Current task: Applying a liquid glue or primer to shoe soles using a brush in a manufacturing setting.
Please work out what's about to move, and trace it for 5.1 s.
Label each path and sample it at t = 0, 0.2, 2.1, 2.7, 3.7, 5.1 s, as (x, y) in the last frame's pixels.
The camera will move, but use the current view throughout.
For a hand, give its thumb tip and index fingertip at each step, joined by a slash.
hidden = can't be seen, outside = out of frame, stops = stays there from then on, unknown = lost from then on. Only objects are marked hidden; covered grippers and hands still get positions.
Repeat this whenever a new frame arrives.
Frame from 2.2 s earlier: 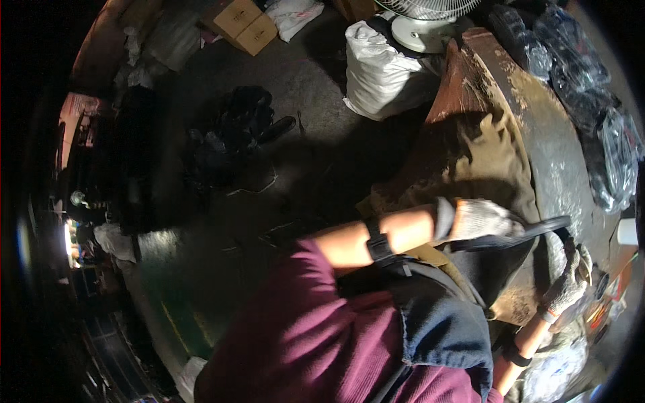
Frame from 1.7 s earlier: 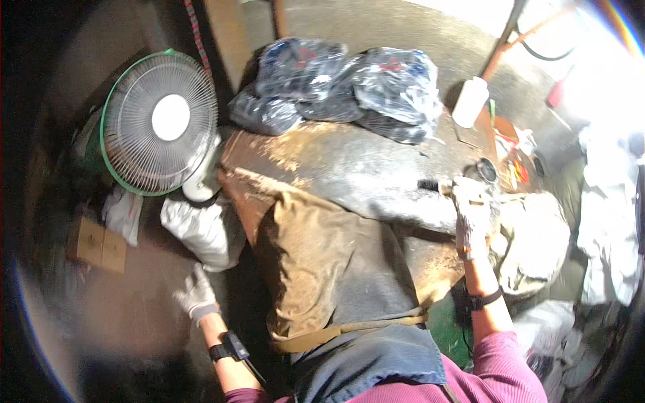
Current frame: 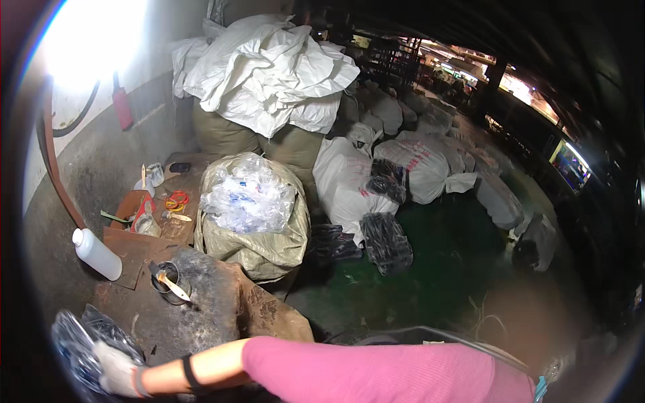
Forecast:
clear plastic bag: (81, 353) (133, 398) outside outside outside outside
stack of black shoe soles: (81, 355) (133, 402) outside outside outside outside
right hand: (101, 366)/(94, 350) outside outside outside outside/(191, 394) (197, 379)/(192, 372)

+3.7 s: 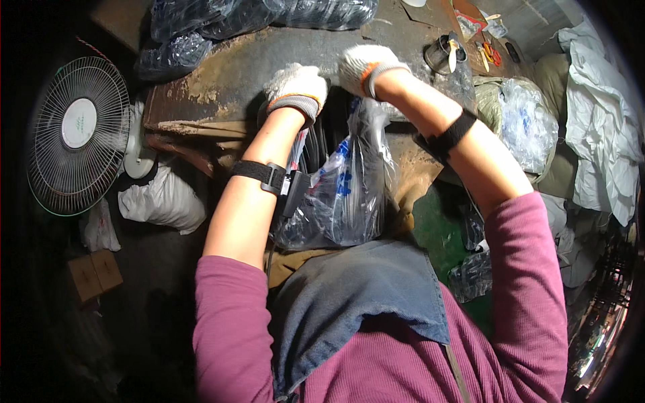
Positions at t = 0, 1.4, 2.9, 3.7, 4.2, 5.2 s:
wooden-handled glue brush: (453, 52) (453, 52) (453, 52) (453, 52) (461, 56) (472, 55)
clear plastic bag: (343, 181) (308, 117) (526, 128) (532, 130) stops
stack of black shoe soles: (328, 176) (311, 178) (342, 128) (343, 130) (386, 152) (386, 152)
black rubber shoe sole: hidden hidden hidden (262, 134) (247, 110) (282, 70)
left hand: (317, 80)/(314, 77) (235, 79)/(245, 72) (267, 194)/(262, 173) (277, 153)/(254, 130) (263, 160)/(233, 120) (231, 92)/(291, 69)
right hand: (342, 79)/(351, 75) (356, 86)/(359, 81) (512, 133)/(511, 132) (550, 128)/(553, 117) (473, 51)/(461, 41) (474, 56)/(470, 54)

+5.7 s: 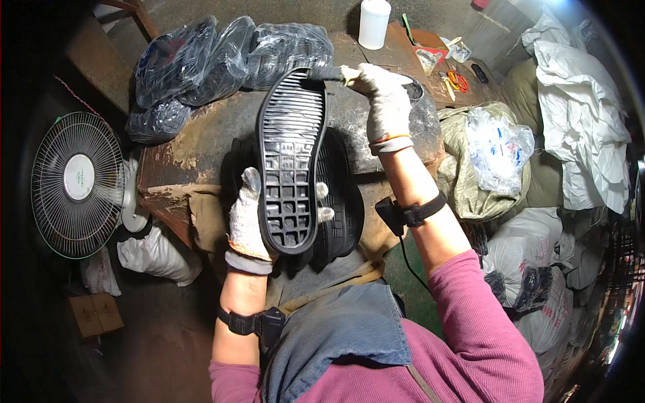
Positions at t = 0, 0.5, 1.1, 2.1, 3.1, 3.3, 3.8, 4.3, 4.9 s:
wooden-handled glue brush: (353, 75) (304, 154) (330, 183) (340, 96) (280, 235) (269, 228) (297, 144) (355, 110) (423, 78)
black rubber shoe sole: (291, 161) (283, 172) (277, 170) (282, 189) (220, 198) (219, 205) (259, 245) hidden hidden
left hand: (242, 169)/(303, 159) (286, 194)/(290, 164) (271, 214)/(239, 169) (240, 188)/(296, 178) (168, 196)/(222, 168) (193, 205)/(210, 180) (247, 252)/(250, 241) outside (254, 216)/(232, 198)
right hand: (366, 75)/(360, 69) (299, 166)/(297, 158) (331, 187)/(329, 179) (335, 99)/(336, 90) (281, 242)/(276, 224) (258, 241)/(255, 227) (302, 132)/(297, 122) (273, 111)/(260, 107) (419, 79)/(416, 72)

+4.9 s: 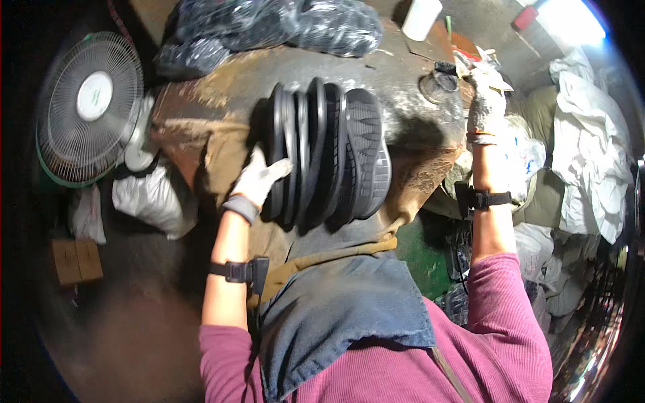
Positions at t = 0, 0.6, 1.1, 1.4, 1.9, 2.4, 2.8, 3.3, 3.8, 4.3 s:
wooden-handled glue brush: (466, 71) (453, 88) (389, 37) (367, 72) (353, 158) (403, 69) (373, 54) (356, 82) (315, 120) (328, 176)
black rubber shoe sole: (276, 151) (241, 64) (341, 84) (336, 112) (312, 97) (331, 122) (346, 124) (329, 131) (303, 139) (257, 129)
left hand: (277, 165)/(254, 147) (198, 84)/(237, 72) (285, 93)/(341, 102) (282, 108)/(339, 119) (298, 132)/(296, 93) (316, 155)/(312, 134) (291, 114)/(353, 128) (289, 121)/(343, 130) (312, 153)/(332, 135) (208, 119)/(270, 106)
right hand: (461, 71)/(458, 65) (454, 87)/(452, 85) (404, 41)/(400, 33) (360, 79)/(356, 68) (349, 163)/(348, 156) (401, 72)/(403, 66) (371, 60)/(373, 54) (351, 86)/(350, 80) (317, 130)/(314, 121) (332, 187)/(328, 178)

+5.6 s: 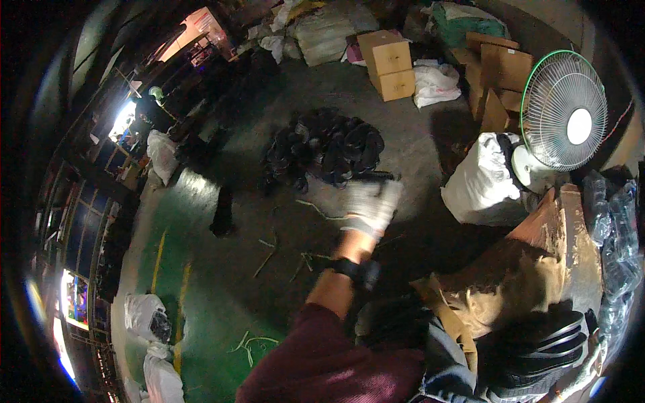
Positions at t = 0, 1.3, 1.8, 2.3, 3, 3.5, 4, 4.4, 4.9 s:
wooden-handled glue brush: hidden hidden hidden hidden (571, 366) (545, 377) hidden (599, 354) (587, 356)
black rubber shoe sole: hidden (547, 281) (550, 309) (588, 295) (563, 354) (578, 337) (564, 354) (557, 362) (560, 355)
left hand: (397, 195)/(385, 188) (538, 293)/(548, 282) (539, 312)/(556, 299) (585, 284)/(585, 304) (573, 327)/(563, 358) (586, 320)/(581, 334) (557, 351)/(575, 343) (573, 340)/(557, 367) (574, 327)/(563, 367)

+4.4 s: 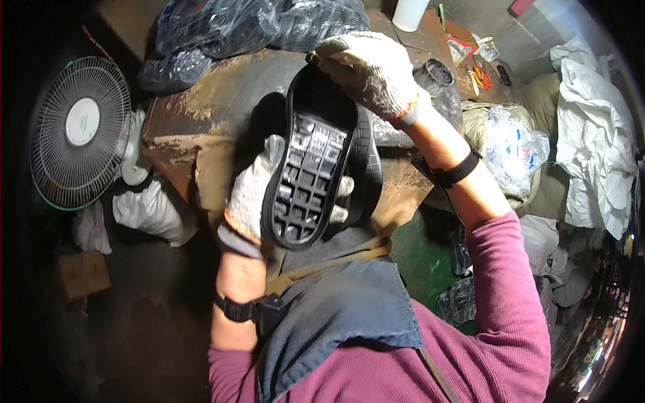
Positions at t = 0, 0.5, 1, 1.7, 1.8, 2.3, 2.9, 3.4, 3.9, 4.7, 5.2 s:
wooden-handled glue brush: (328, 60) (326, 84) (291, 202) (304, 100) (306, 74) (313, 60) (321, 44) (464, 72) (439, 76) (375, 28) (333, 84)
black rubber shoe sole: (314, 156) (302, 154) (258, 129) (252, 177) (243, 204) hidden hidden hidden hidden hidden hidden
black rubber shoe sole: (275, 162) (275, 162) (275, 162) (275, 162) (275, 162) (275, 162) (262, 157) (250, 152) (227, 129) (281, 97) (295, 124)
left hand: (277, 142)/(329, 144) (263, 138)/(326, 140) (227, 140)/(267, 119) (249, 209)/(243, 178) (240, 231)/(235, 209) outside (267, 188)/(262, 188) (234, 171)/(228, 149) (216, 148)/(205, 125) (234, 114)/(289, 103) (251, 122)/(308, 126)
right hand: (327, 62)/(326, 54) (329, 90)/(327, 80) (298, 211)/(288, 203) (301, 109)/(294, 100) (298, 95)/(293, 80) (234, 74)/(222, 72) (331, 67)/(320, 57) (474, 74)/(471, 69) (440, 77)/(440, 75) (396, 31)/(387, 26) (334, 87)/(332, 75)

